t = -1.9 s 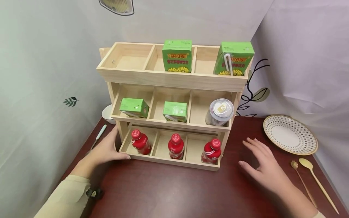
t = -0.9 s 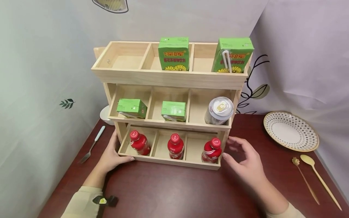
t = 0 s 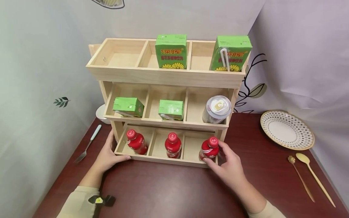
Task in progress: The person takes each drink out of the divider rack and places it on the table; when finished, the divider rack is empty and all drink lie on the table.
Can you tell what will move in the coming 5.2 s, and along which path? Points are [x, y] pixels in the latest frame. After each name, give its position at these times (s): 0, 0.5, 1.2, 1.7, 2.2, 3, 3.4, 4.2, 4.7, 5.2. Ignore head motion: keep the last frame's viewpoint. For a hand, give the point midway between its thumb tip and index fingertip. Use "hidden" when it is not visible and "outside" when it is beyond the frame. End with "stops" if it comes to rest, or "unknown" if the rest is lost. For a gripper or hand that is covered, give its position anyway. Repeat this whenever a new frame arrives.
small red drink bottle: [209, 149] [210, 149] [235, 141] [243, 139] [240, 138] [238, 133] [236, 124] [236, 112] [239, 110] [240, 109]
right hand: [207, 152] [209, 152] [237, 142] [245, 139] [242, 138] [238, 133] [235, 125] [234, 114] [239, 111] [240, 110]

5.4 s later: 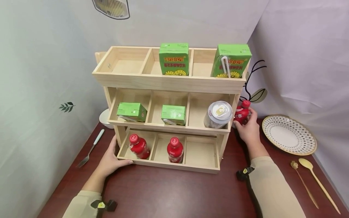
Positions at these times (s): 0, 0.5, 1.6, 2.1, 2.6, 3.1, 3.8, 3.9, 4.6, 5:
small red drink bottle: [175, 150] [175, 150] [175, 150] [175, 150] [175, 150] [176, 150] [181, 150] [182, 149] [207, 155] [233, 146]
right hand: [242, 115] [246, 119] [210, 162] [187, 158] [173, 151] [171, 153] [176, 152] [178, 152] [205, 154] [233, 145]

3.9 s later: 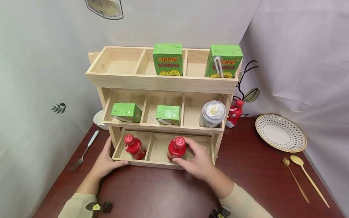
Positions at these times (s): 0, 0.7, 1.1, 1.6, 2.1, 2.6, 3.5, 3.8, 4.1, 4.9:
small red drink bottle: [177, 149] [202, 154] [228, 144] [249, 137] [250, 129] [248, 130] [250, 122] [251, 119] [251, 117] [251, 113]
right hand: [173, 152] [199, 153] [227, 143] [251, 135] [251, 127] [249, 126] [252, 119] [252, 116] [252, 114] [252, 110]

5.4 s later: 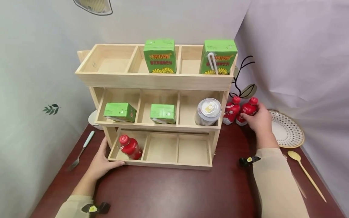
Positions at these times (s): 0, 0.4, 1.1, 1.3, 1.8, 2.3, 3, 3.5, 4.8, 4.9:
right hand: [249, 108] [249, 110] [261, 107] [262, 105] [246, 119] [204, 148] [168, 153] [152, 152] [125, 148] [125, 148]

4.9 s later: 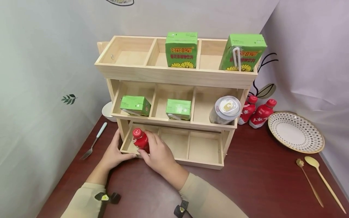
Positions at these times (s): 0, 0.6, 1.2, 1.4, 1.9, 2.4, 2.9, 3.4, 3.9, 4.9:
small red drink bottle: [141, 139] [144, 141] [147, 140] [150, 143] [176, 150] [205, 153] [230, 154] [253, 142] [251, 141] [249, 125]
right hand: [138, 142] [141, 142] [142, 142] [145, 145] [171, 152] [202, 155] [228, 157] [251, 143] [249, 141] [248, 125]

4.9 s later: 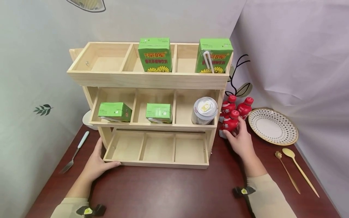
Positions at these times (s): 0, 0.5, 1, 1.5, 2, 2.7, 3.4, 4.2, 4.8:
silver drink can: [204, 111] [204, 111] [204, 111] [204, 111] [204, 111] [204, 111] [204, 111] [208, 111] [236, 114]
right hand: [230, 124] [228, 121] [228, 122] [229, 121] [243, 112] [218, 114] [204, 112] [209, 111] [241, 111]

